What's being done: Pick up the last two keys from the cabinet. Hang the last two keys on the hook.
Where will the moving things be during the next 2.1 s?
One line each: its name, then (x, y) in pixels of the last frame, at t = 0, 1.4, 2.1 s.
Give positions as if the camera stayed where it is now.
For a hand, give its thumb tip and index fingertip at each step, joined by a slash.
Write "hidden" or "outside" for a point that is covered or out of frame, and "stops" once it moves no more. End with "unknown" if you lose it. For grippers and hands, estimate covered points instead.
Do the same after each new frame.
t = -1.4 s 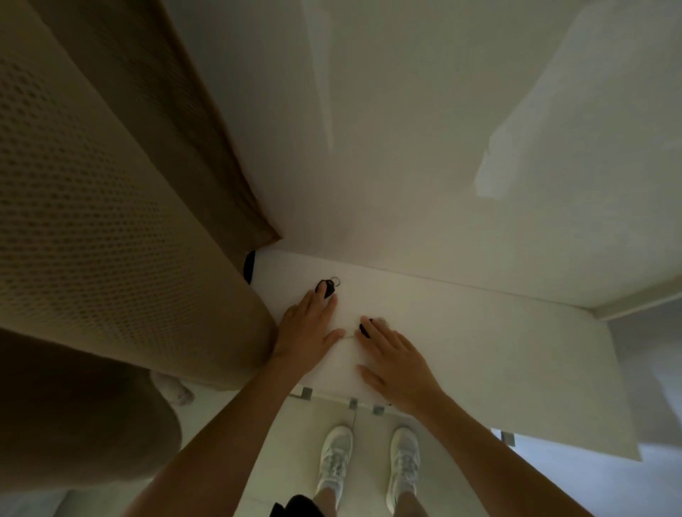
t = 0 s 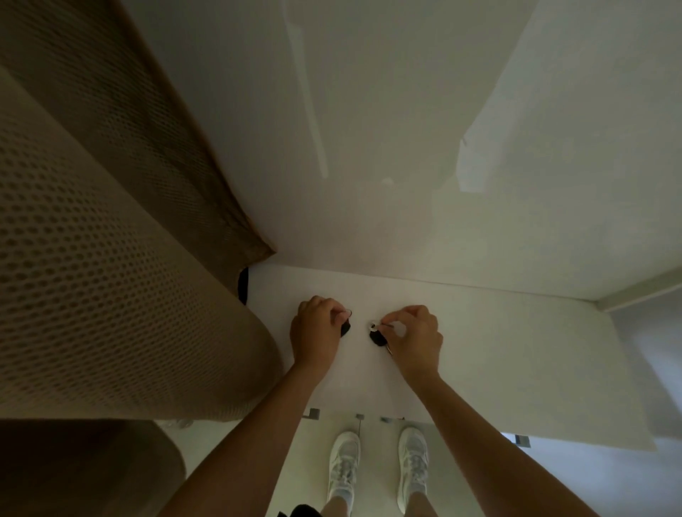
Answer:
black-headed car key with ring: (344, 326) (429, 81) outside
black-headed car key with ring: (378, 337) (486, 114) outside
left hand: (345, 310)/(342, 315) outside/(445, 11) unknown
right hand: (383, 326)/(383, 323) (530, 45)/(535, 43) unknown

